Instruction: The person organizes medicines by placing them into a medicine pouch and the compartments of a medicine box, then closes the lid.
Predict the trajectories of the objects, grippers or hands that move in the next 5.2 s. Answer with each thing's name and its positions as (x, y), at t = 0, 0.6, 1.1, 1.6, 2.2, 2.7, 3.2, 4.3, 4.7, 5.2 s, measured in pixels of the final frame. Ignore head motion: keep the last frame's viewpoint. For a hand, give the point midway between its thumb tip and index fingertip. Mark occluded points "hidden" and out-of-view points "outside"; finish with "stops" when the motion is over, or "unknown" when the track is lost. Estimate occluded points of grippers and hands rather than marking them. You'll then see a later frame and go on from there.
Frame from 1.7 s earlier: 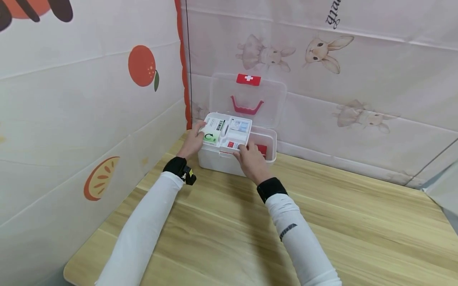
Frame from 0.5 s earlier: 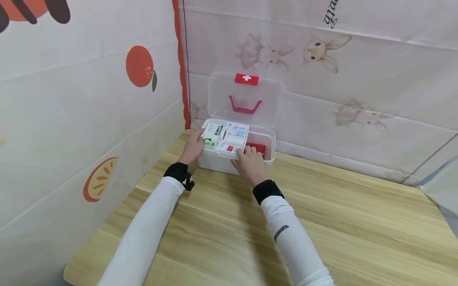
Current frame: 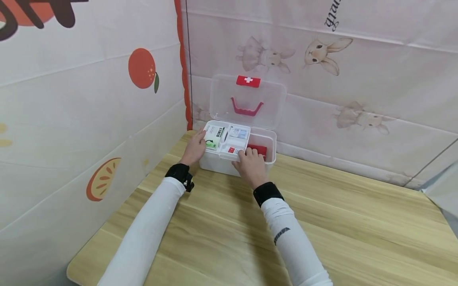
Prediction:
left hand: (201, 134) (202, 133) (203, 134) (202, 125) (204, 119) (207, 117) (208, 115) (210, 117) (207, 127) (206, 130)
right hand: (234, 159) (234, 159) (232, 155) (257, 135) (271, 134) (274, 133) (276, 129) (266, 132) (266, 140) (245, 151)

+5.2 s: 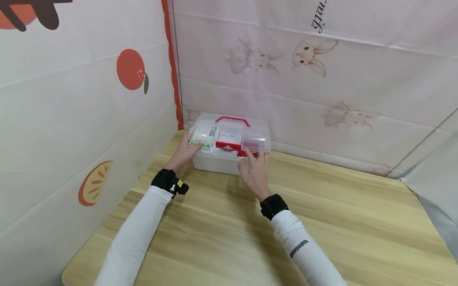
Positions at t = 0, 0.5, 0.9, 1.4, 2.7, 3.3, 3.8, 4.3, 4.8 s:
left hand: (194, 135) (196, 136) (196, 140) (196, 142) (196, 141) (195, 145) stops
right hand: (238, 154) (235, 154) (236, 161) (248, 167) (262, 156) (262, 159) (261, 161) (260, 164) (265, 165)

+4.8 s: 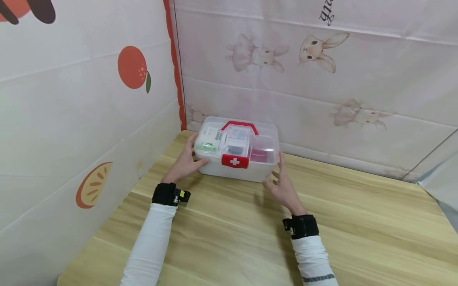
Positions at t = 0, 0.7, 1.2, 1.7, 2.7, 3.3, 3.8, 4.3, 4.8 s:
white first-aid box with clear lid and red handle: (237, 149) (251, 159) (265, 166) (275, 173) (286, 181) stops
white compartment tray with medicines: (224, 142) (237, 151) (250, 159) (260, 166) (273, 174) stops
left hand: (201, 145) (211, 148) (223, 155) (233, 163) (247, 169) (260, 178) (270, 190) stops
right hand: (269, 165) (283, 173) (303, 176) (321, 182) (336, 192) (302, 189) (296, 195) (296, 192) (296, 191)

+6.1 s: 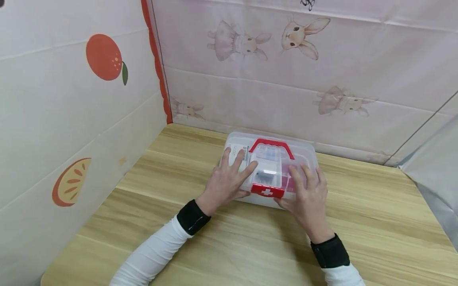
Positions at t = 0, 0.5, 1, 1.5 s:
white first-aid box with clear lid and red handle: (270, 170) (268, 167) (263, 160) (259, 154)
white compartment tray with medicines: (255, 164) (253, 161) (250, 154) (246, 147)
left hand: (250, 177) (248, 174) (245, 166) (242, 159)
right hand: (279, 181) (278, 178) (274, 168) (269, 160)

